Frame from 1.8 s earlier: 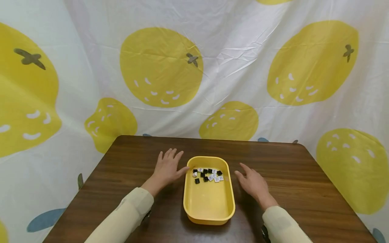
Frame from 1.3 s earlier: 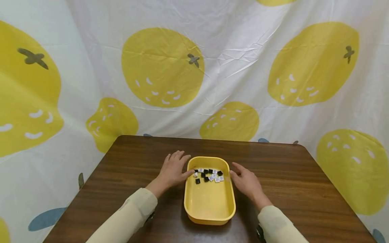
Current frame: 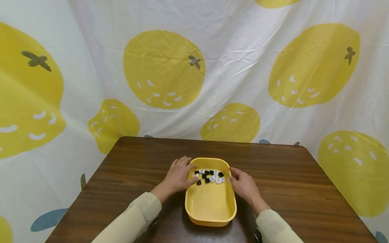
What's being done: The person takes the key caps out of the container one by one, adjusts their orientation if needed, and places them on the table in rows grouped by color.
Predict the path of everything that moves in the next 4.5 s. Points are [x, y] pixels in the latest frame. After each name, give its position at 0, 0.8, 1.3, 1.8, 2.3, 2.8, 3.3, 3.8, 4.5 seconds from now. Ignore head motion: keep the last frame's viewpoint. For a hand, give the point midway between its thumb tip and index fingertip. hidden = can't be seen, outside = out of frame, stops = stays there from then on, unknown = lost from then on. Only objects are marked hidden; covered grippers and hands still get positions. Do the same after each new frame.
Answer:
black key cap: [199, 182] [199, 182] [199, 182] [200, 184] [201, 185] [201, 174] [194, 165] [169, 163] [169, 176]
left hand: [199, 170] [202, 177] [200, 179] [200, 178] [201, 178] [203, 173] [196, 164] [173, 162] [173, 174]

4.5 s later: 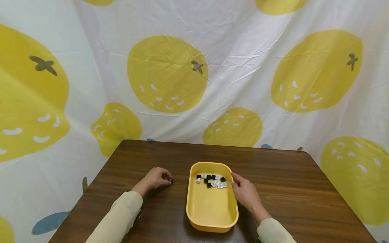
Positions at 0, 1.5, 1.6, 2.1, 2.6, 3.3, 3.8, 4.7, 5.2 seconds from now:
left hand: [175, 177] [175, 177] [175, 177] [178, 172] [192, 166] [210, 174] [213, 177] [207, 182] [208, 180]

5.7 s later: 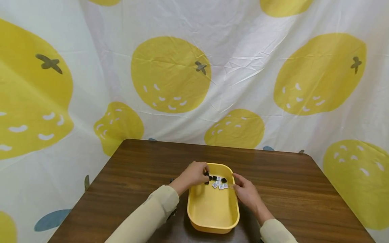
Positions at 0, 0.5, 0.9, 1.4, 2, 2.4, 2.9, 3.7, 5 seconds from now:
black key cap: [207, 173] [186, 163] [171, 165] [166, 175] [167, 180] stops
left hand: [209, 172] [189, 162] [176, 164] [170, 174] [171, 178] [172, 178] [172, 176] [191, 164] [211, 171]

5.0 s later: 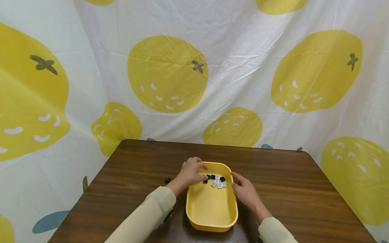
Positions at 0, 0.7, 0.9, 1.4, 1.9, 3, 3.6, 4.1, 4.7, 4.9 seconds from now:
black key cap: [205, 182] [205, 182] [205, 182] [205, 181] [205, 181] [205, 170] [186, 160] [163, 166] [161, 179] [161, 179]
left hand: [209, 170] [209, 177] [208, 177] [206, 179] [207, 180] [209, 169] [192, 158] [168, 164] [165, 176] [165, 177]

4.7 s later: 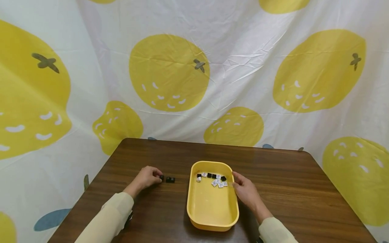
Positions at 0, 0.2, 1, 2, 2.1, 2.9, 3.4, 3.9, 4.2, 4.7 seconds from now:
black key cap: [199, 175] [199, 175] [199, 175] [199, 175] [199, 175] hidden hidden hidden [202, 174] [205, 166]
left hand: [166, 175] [166, 176] [168, 175] [194, 162] [197, 163] [204, 169] [202, 174] [202, 175] [203, 174] [209, 165]

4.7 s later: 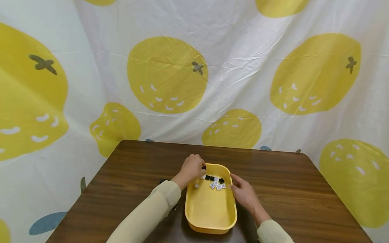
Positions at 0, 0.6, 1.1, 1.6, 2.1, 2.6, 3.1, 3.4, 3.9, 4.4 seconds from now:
black key cap: [204, 168] [203, 166] [196, 165] [186, 162] [169, 164] [156, 174] [157, 180] stops
left hand: [207, 167] [207, 164] [200, 163] [190, 160] [174, 162] [161, 171] [161, 177] stops

